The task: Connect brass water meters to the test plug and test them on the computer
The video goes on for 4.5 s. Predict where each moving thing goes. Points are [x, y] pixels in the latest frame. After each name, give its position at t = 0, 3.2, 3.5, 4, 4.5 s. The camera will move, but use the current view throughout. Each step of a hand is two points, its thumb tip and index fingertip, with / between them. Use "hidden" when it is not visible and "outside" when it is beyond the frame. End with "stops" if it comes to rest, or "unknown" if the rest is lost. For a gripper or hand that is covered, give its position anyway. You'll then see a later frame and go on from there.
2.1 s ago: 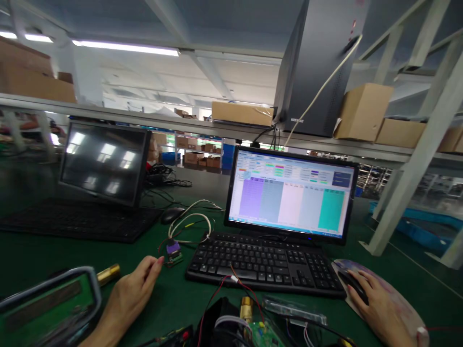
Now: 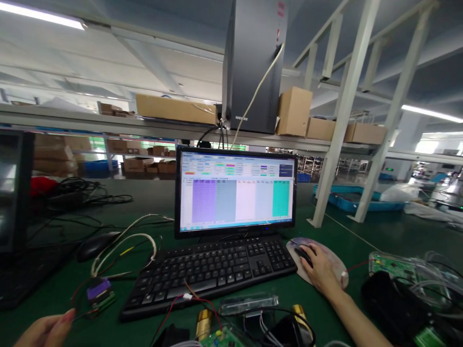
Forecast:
right hand: [304, 259]/[302, 247] [305, 261]/[304, 248] [306, 266]/[303, 255] [311, 271]/[304, 265] [311, 271]/[304, 266]

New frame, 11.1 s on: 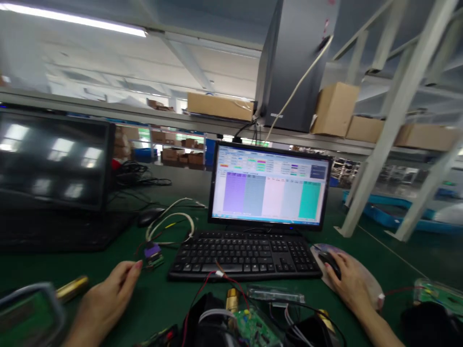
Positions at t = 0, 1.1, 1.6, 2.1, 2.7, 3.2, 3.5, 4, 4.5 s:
brass water meter with grey display housing: [28, 314] outside outside outside stops
black test plug with red buttons: [163, 337] [163, 337] [163, 337] [123, 324] [136, 312] [147, 303] [149, 293] [140, 303] [122, 309]

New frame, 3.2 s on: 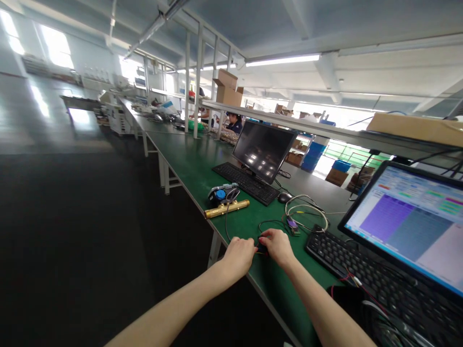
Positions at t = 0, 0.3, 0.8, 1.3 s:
black test plug with red buttons: [260, 246] [261, 241] [256, 242] [249, 239]
right hand: [263, 239]/[262, 238] [262, 233]/[263, 232] [258, 248]/[261, 254] [258, 245]/[260, 244]

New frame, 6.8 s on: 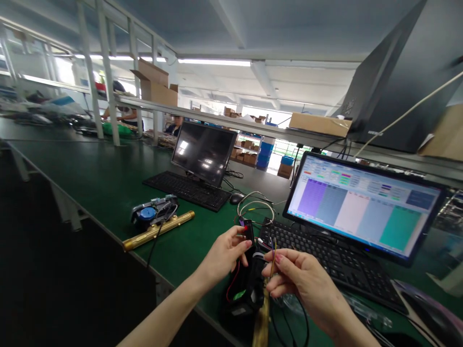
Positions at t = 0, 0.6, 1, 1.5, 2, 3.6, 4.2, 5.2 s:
black test plug with red buttons: [248, 232] [246, 244] stops
black meter cable with bare wire ends: [275, 265] [275, 272] [277, 273] [272, 277] [272, 278] [269, 282] [269, 285] [263, 282]
left hand: [255, 241]/[252, 234] [254, 258]/[251, 243] [256, 257]/[251, 252] [255, 259]/[249, 253] [258, 259]/[252, 253] [259, 260]/[255, 251] [258, 260]/[253, 253] [259, 257]/[251, 251]
right hand: [273, 252]/[265, 262] [274, 265]/[267, 266] [276, 262]/[269, 265] [272, 264]/[264, 270] [271, 264]/[263, 273] [269, 268]/[263, 277] [271, 274]/[269, 280] [257, 269]/[265, 281]

